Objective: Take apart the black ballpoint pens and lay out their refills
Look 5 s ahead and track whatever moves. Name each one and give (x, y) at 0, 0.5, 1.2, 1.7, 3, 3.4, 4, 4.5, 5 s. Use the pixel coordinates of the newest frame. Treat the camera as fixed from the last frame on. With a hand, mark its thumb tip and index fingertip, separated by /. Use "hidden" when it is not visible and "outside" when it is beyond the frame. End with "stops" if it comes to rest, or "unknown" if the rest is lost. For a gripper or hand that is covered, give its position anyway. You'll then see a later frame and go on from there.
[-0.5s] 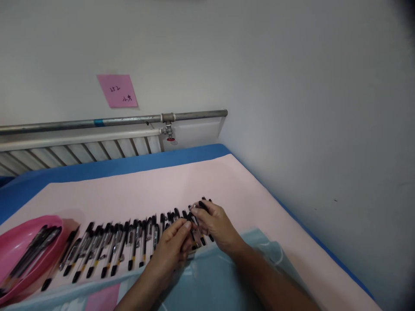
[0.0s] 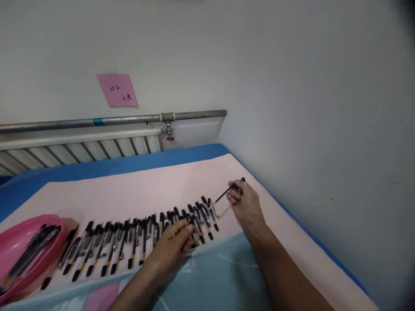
thin black pen refill: (222, 195) (191, 245) (223, 215) (225, 217) (219, 208) (219, 208) hidden hidden hidden
black and clear pen cap: (241, 184) (194, 210) (219, 193) (222, 193) (227, 197) (233, 216) (226, 201) hidden hidden
left hand: (195, 224)/(196, 233) (191, 220)/(191, 231) (188, 218)/(192, 222) (189, 221)/(193, 224) (192, 224)/(196, 230) (193, 228)/(197, 234) stops
right hand: (232, 182)/(234, 185) (190, 219)/(188, 220) (217, 196)/(219, 200) (219, 195)/(222, 200) (225, 199)/(224, 202) (235, 219)/(231, 221) (225, 202)/(221, 200) (216, 193)/(206, 191) (216, 196)/(207, 197)

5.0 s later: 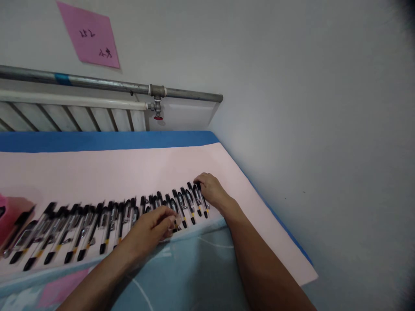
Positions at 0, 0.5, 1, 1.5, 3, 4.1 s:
left hand: (177, 216)/(179, 219) (176, 217)/(179, 221) (169, 210)/(171, 211) (153, 197)/(155, 196) (52, 207)/(66, 201) (29, 207)/(48, 201)
right hand: (202, 183)/(193, 183) (196, 179)/(188, 176) (194, 184)/(187, 186) (194, 182)/(187, 180) (158, 191)/(151, 192) (28, 235)/(20, 243)

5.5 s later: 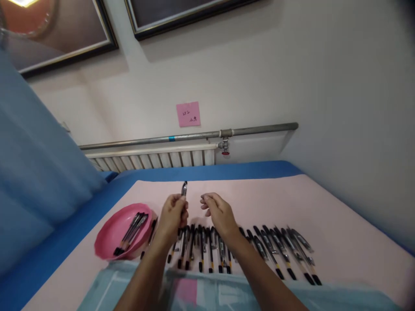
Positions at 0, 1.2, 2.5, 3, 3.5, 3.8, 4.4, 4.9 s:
black ballpoint pen with clear barrel: (183, 199) (207, 218) (199, 217) stops
black and clear pen cap: (185, 187) (217, 199) hidden hidden hidden hidden hidden hidden
left hand: (184, 195)/(182, 199) (210, 216)/(212, 222) (199, 211)/(203, 219) (199, 209)/(202, 216) (199, 209)/(200, 217) stops
right hand: (207, 196)/(201, 198) (220, 190)/(218, 191) (200, 200)/(202, 204) (199, 200)/(201, 204) (200, 201)/(199, 204) (200, 201)/(200, 205) stops

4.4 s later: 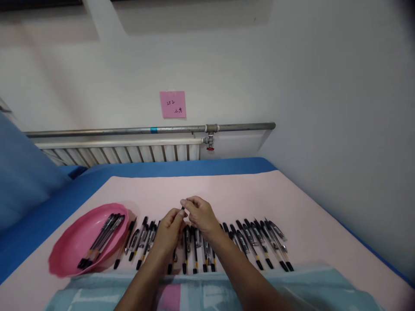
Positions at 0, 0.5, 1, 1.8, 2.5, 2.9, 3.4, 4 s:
black ballpoint pen with clear barrel: (182, 215) (183, 216) (184, 215) (182, 215) (159, 204) (171, 203) (172, 208) (172, 208)
thin black pen refill: hidden hidden hidden hidden (205, 197) (203, 199) (195, 204) (181, 204)
left hand: (185, 210)/(185, 217) (186, 212)/(187, 219) (187, 213)/(188, 221) (187, 212)/(185, 222) (165, 198)/(163, 200) (175, 193)/(173, 197) (179, 195)/(179, 199) (187, 199)/(185, 202)
right hand: (184, 201)/(184, 205) (184, 201)/(187, 206) (188, 198)/(188, 202) (186, 201)/(188, 206) (220, 182)/(220, 187) (219, 182)/(220, 186) (209, 185)/(210, 190) (205, 188)/(202, 190)

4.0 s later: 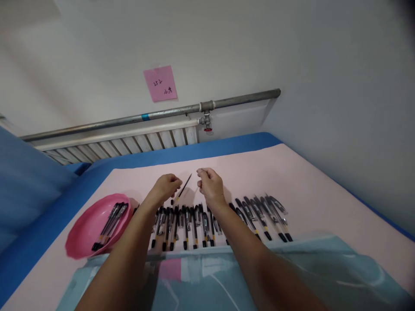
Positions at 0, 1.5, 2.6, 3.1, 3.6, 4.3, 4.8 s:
black and clear pen cap: hidden (195, 185) (177, 186) stops
black ballpoint pen with clear barrel: hidden hidden hidden hidden (105, 218) (97, 201) (191, 215)
black and clear pen cap: hidden hidden hidden hidden hidden (98, 192) (197, 203)
left hand: (183, 183)/(182, 187) (153, 193)/(155, 192) (146, 194)/(152, 194) (134, 193)/(140, 192) (98, 220)/(103, 224) (102, 202)/(105, 203) (192, 218)/(199, 210)
right hand: (199, 171)/(197, 173) (188, 186)/(186, 184) (179, 185)/(175, 181) (171, 191)/(170, 189) (165, 229)/(162, 233) (169, 226)/(165, 229) (193, 199)/(188, 206)

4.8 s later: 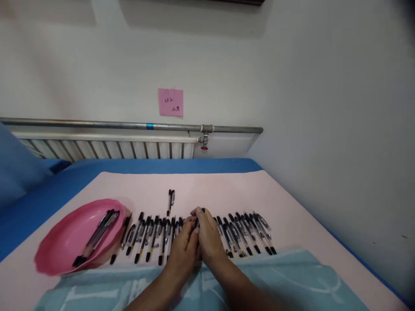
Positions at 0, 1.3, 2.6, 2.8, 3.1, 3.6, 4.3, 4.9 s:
black ballpoint pen with clear barrel: (196, 225) (189, 228) (187, 227) (187, 227) (187, 227) (187, 228) (185, 226) (166, 219)
black and clear pen cap: (202, 213) (204, 214) (207, 215) (204, 215) (204, 215) (201, 215) (199, 215) (233, 198)
left hand: (199, 227)/(203, 220) (193, 226)/(193, 232) (191, 224)/(190, 232) (190, 224)/(190, 231) (189, 224)/(189, 231) (191, 226)/(191, 231) (189, 222)/(187, 231) (173, 214)/(172, 222)
right hand: (198, 209)/(192, 216) (191, 213)/(195, 219) (191, 214)/(191, 216) (191, 213)/(192, 215) (191, 213)/(191, 213) (190, 216)/(191, 218) (190, 213)/(190, 217) (233, 192)/(234, 196)

